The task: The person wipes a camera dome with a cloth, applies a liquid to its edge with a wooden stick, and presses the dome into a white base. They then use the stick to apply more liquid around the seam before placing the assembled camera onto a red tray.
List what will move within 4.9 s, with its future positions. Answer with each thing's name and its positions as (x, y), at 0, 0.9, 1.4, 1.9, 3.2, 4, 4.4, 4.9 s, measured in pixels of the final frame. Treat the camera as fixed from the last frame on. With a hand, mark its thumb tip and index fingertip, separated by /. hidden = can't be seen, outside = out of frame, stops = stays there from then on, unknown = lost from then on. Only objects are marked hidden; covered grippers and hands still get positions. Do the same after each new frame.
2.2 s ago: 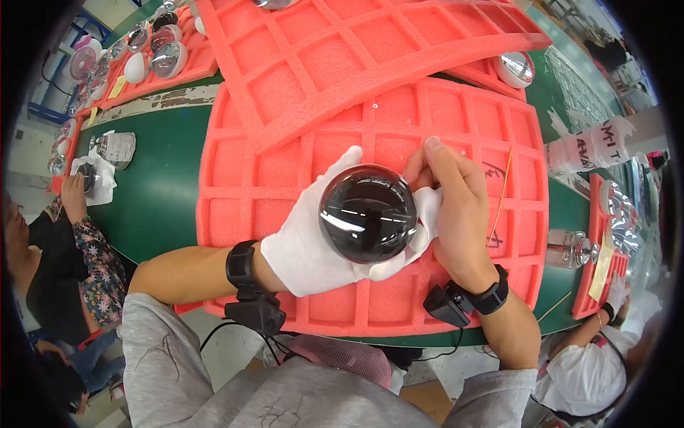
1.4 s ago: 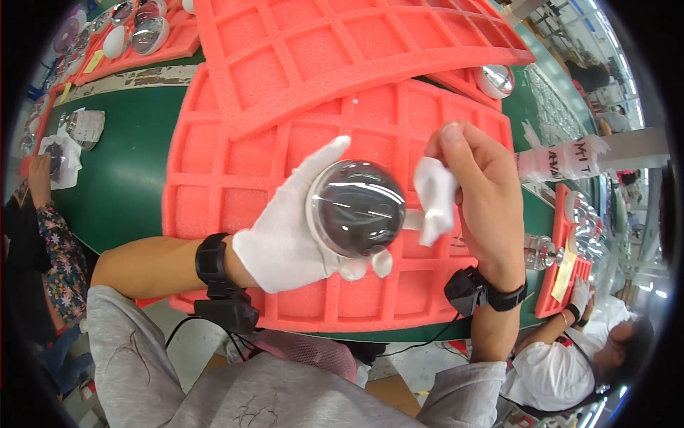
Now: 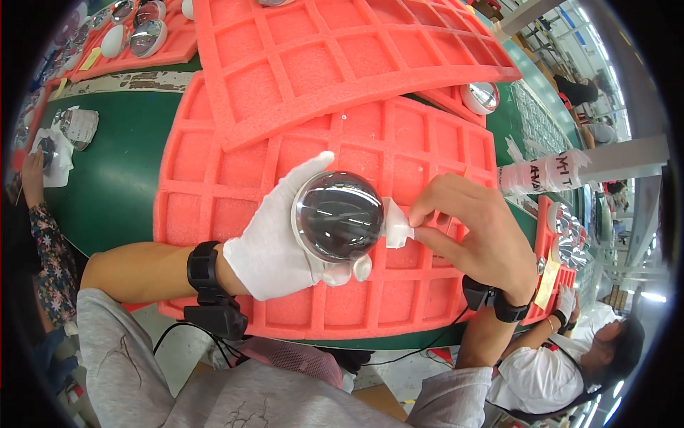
white ball-shaped device with clear dome: (338, 216) (323, 222) (331, 219) (371, 245) (364, 262) (369, 242) (365, 256) (368, 267)
white wiping cloth: (398, 225) (501, 183) (464, 225) (425, 199) stops
long thin wooden stick: (452, 205) (452, 205) (452, 205) (452, 205) (452, 205) (486, 233) (447, 176) (429, 180)
left hand: (335, 172)/(387, 230) (341, 163)/(386, 217) (343, 162)/(391, 206) (363, 189)/(396, 216) (371, 292)/(412, 249) (376, 279)/(397, 237) (370, 262)/(393, 241) (359, 295)/(392, 237)
right hand: (424, 241)/(421, 220) (500, 209)/(517, 203) (516, 240)/(527, 218) (363, 293)/(389, 181) (460, 214)/(461, 202) (470, 228)/(470, 217) (441, 187)/(435, 184) (431, 219)/(415, 227)

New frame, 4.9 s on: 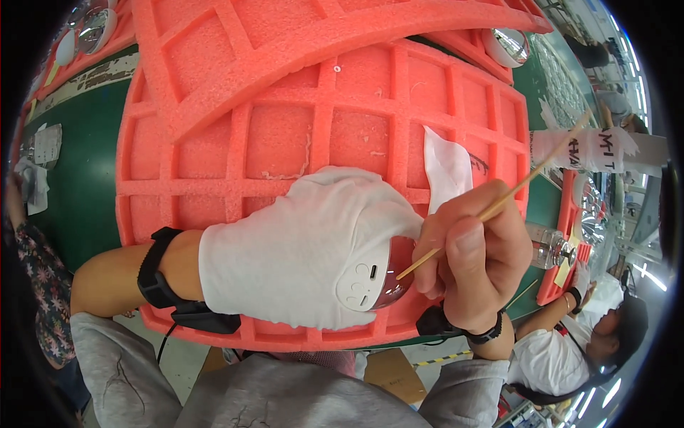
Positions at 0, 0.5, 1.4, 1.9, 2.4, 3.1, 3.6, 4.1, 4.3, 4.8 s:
long thin wooden stick: (494, 208) (493, 229) (495, 227) (474, 249) (458, 307) (534, 229) (472, 285) (462, 231) (466, 226) (454, 247)
left hand: (366, 303)/(406, 231) (372, 292)/(399, 243) (378, 270)/(373, 244) (367, 277)/(378, 247) (367, 280)/(379, 248) (369, 289)/(405, 243) (368, 282)/(399, 247) (366, 282)/(382, 250) (363, 281)/(380, 252) (368, 280)/(374, 257)
right hand: (470, 235)/(441, 234) (435, 260)/(435, 240) (434, 245)/(427, 239) (424, 266)/(421, 249) (415, 295)/(428, 259) (575, 252)/(552, 216) (476, 284)/(448, 266) (414, 261)/(417, 252) (394, 257)/(394, 261) (424, 267)/(414, 249)

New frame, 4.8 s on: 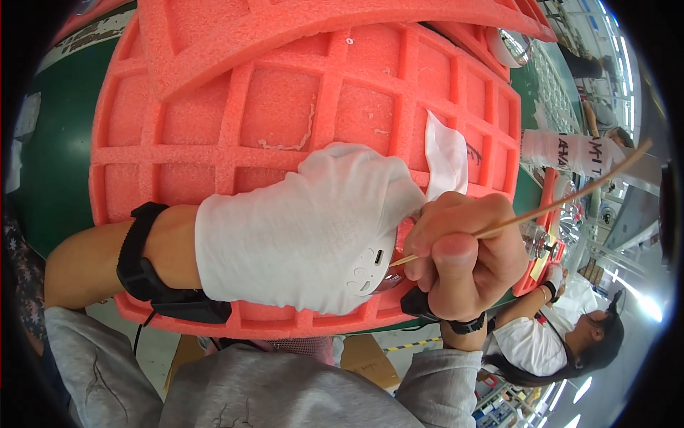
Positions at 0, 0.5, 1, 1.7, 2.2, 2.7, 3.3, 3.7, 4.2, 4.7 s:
long thin wooden stick: (513, 220) (508, 215) (528, 224) (504, 205) (519, 212) (523, 233) (517, 200) (514, 194) (503, 198) (511, 198)
left hand: (365, 262)/(374, 237) (366, 264)/(377, 237) (369, 258)/(380, 230) (373, 251)/(366, 239) (367, 256)/(378, 230) (368, 251)/(365, 236) (367, 248)/(361, 236) (379, 255)/(379, 228) (355, 262)/(375, 227) (369, 259)/(378, 231)
right hand: (454, 245)/(430, 229) (394, 251)/(397, 251) (432, 244)/(413, 241) (381, 261)/(387, 257) (430, 237)/(411, 233) (386, 258)/(394, 256) (443, 238)/(414, 238) (422, 232)/(407, 237) (396, 245)/(392, 248) (432, 228)/(411, 233)

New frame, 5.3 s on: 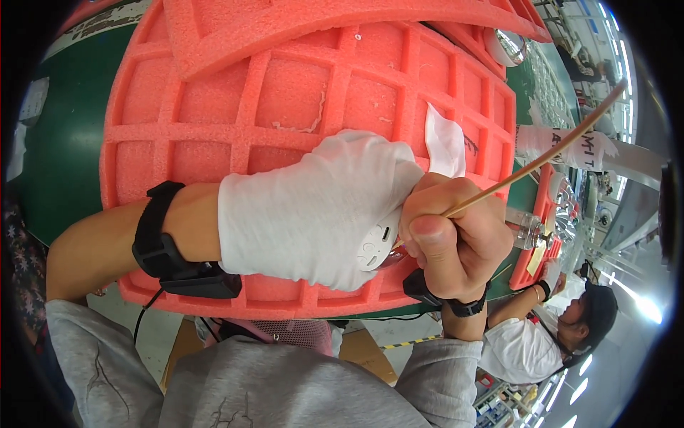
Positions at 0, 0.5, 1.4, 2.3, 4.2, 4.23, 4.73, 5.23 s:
long thin wooden stick: (504, 183) (510, 184) (506, 177) (502, 208) (507, 176) (507, 175) (502, 172) (510, 195)
left hand: (357, 243)/(373, 212) (370, 240)/(382, 209) (373, 237)/(371, 213) (370, 247)/(380, 212) (366, 245)/(384, 210) (365, 246)/(385, 209) (355, 249)/(383, 207) (359, 246)/(378, 209)
right hand: (402, 219)/(397, 217) (408, 217)/(403, 215) (416, 208)/(408, 211) (400, 227)/(397, 226) (423, 203)/(413, 206) (418, 205)/(411, 206) (428, 207)/(411, 211) (406, 228)/(400, 226)

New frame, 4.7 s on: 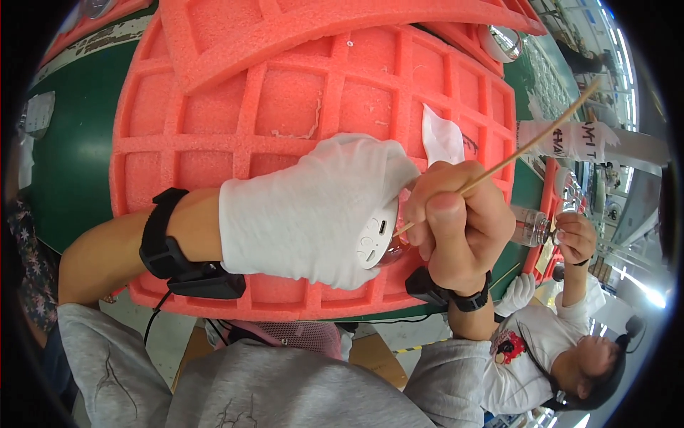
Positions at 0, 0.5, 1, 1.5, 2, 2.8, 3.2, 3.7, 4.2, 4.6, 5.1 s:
white ball-shaped device with clear dome: (382, 232) (379, 236) (379, 233) (379, 235) (379, 235) (419, 208) (402, 198) (392, 227) (370, 216) (371, 223) (370, 225)
long thin wooden stick: (497, 167) (506, 189) (500, 173) (506, 192) (496, 178) hidden hidden hidden hidden hidden hidden
left hand: (359, 251)/(385, 209) (362, 247)/(380, 211) (373, 236)/(376, 212) (365, 249)/(387, 205) (372, 248)/(390, 206) (368, 236)/(380, 207) (385, 240)/(413, 197) (384, 248)/(408, 232) (362, 249)/(407, 215) (366, 258)/(407, 229) (365, 254)/(406, 237)
right hand: (423, 205)/(408, 210) (402, 226)/(398, 225) (415, 207)/(404, 214) (398, 217)/(400, 219) (426, 231)/(420, 235) (419, 202)/(441, 188) (530, 182)/(508, 174) (449, 299)/(450, 269) (390, 279)/(404, 245) (390, 285)/(391, 251) (392, 289)/(392, 253)

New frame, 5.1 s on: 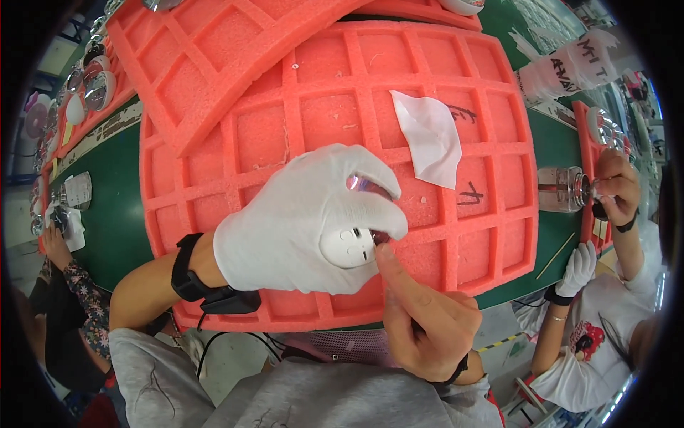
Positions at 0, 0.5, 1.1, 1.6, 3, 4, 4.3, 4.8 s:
left hand: (361, 260)/(393, 236) (364, 258)/(389, 238) (364, 259)/(387, 237) (364, 261)/(387, 237) (365, 260)/(385, 234) (375, 258)/(390, 226) (376, 257)/(390, 227) (371, 256)/(391, 228)

